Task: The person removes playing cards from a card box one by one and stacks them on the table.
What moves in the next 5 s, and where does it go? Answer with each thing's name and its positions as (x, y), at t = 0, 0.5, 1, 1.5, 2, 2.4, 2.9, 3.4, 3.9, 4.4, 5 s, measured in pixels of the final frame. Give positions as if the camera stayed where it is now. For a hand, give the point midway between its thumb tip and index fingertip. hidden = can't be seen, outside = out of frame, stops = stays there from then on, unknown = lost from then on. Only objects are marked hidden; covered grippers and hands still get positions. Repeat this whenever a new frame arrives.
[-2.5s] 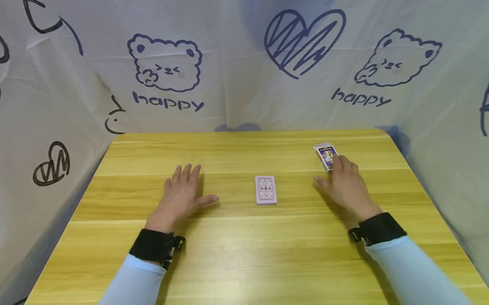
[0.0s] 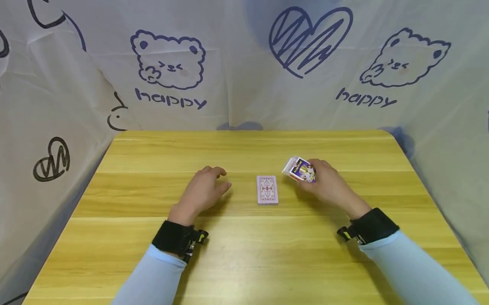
purple playing card box: (302, 170) (289, 189) (286, 189) (282, 192) (281, 193) (279, 194) (280, 192) (278, 193) (281, 191) (282, 189) (296, 184)
pink-backed playing card: hidden hidden hidden hidden hidden hidden hidden (265, 189) (266, 189) (267, 184) (254, 163)
left hand: (227, 177) (264, 181) (261, 182) (265, 189) (265, 190) (263, 192) (263, 188) (263, 188) (263, 187) (262, 185) (241, 157)
right hand: (298, 172) (285, 190) (277, 190) (274, 193) (273, 193) (272, 194) (272, 192) (271, 193) (273, 192) (275, 190) (289, 184)

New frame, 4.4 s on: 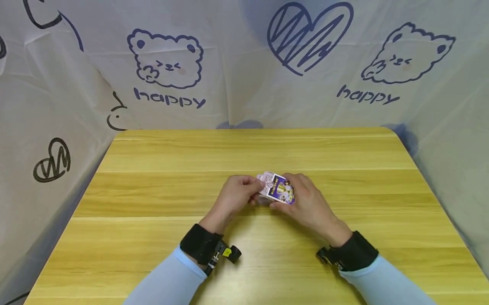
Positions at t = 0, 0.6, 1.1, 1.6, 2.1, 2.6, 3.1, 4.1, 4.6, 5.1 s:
purple playing card box: (281, 189) (296, 183) (303, 184) (303, 185) (301, 187) (300, 188) (300, 188) (300, 188) (301, 188) (297, 191)
pink-backed playing card: (267, 184) (254, 164) (261, 180) (267, 185) stops
left hand: (261, 184) (240, 156) (256, 164) (262, 169) (263, 173) (262, 173) (261, 172) (261, 174) (258, 168) (265, 175)
right hand: (274, 189) (289, 184) (295, 185) (295, 187) (293, 187) (292, 188) (292, 187) (292, 188) (293, 188) (289, 190)

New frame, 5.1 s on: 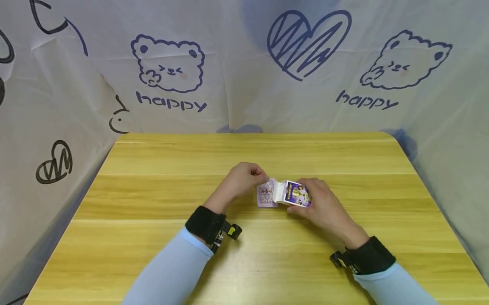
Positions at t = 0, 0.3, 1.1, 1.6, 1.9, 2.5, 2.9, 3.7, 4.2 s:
purple playing card box: (296, 194) (295, 200) (285, 208) (286, 208) (285, 208) (285, 206) (287, 204) (293, 197) (305, 195)
pink-backed playing card: hidden hidden hidden hidden hidden (268, 203) (270, 200) (270, 187) (258, 179)
left hand: (264, 178) (274, 196) (267, 205) (268, 204) (268, 204) (267, 201) (266, 199) (259, 184) (250, 168)
right hand: (289, 194) (287, 200) (277, 207) (277, 207) (277, 208) (277, 206) (279, 203) (285, 197) (298, 195)

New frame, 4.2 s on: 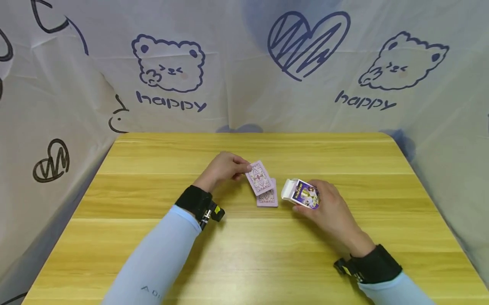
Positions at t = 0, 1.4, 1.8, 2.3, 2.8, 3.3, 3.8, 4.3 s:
purple playing card box: (304, 194) (303, 195) (302, 195) (303, 196) (302, 196) (301, 195) (293, 199) (288, 200)
pink-backed playing card: (258, 178) (260, 186) (261, 189) (262, 193) (262, 192) (264, 186) stops
left hand: (250, 167) (259, 176) (258, 178) (257, 179) (257, 178) (255, 167) (271, 189) (271, 198)
right hand: (297, 194) (296, 195) (295, 195) (295, 196) (295, 196) (294, 195) (284, 198) (280, 200)

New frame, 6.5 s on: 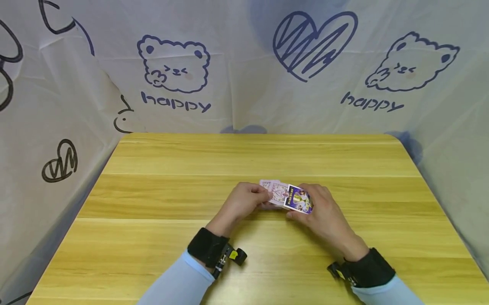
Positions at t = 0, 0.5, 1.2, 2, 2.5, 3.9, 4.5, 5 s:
purple playing card box: (299, 199) (307, 195) (310, 196) (309, 196) (310, 197) (309, 198) (303, 198) (296, 203)
pink-backed playing card: (278, 194) (268, 177) (270, 186) (272, 190) stops
left hand: (268, 194) (252, 170) (260, 172) (264, 176) (263, 178) (262, 178) (263, 175) (274, 197)
right hand: (289, 198) (298, 196) (301, 196) (300, 196) (300, 197) (300, 197) (294, 197) (286, 202)

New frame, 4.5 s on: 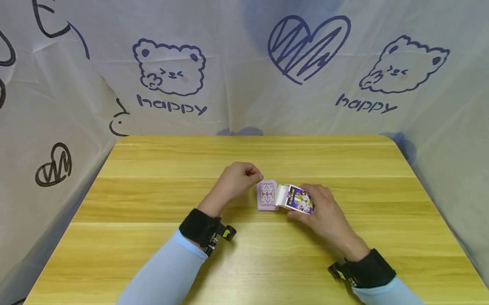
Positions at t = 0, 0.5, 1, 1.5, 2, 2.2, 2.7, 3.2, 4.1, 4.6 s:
purple playing card box: (300, 199) (292, 205) (289, 207) (288, 212) (286, 214) (287, 215) (304, 210) (309, 205) stops
pink-backed playing card: hidden hidden hidden hidden (268, 212) (265, 212) (248, 193) (260, 186) (267, 191) (266, 193)
left hand: (259, 176) (270, 199) (269, 205) (268, 210) (262, 216) (257, 214) (235, 186) (252, 171) (262, 176) (260, 179)
right hand: (290, 199) (282, 203) (280, 206) (279, 211) (278, 213) (277, 214) (295, 207) (301, 203) stops

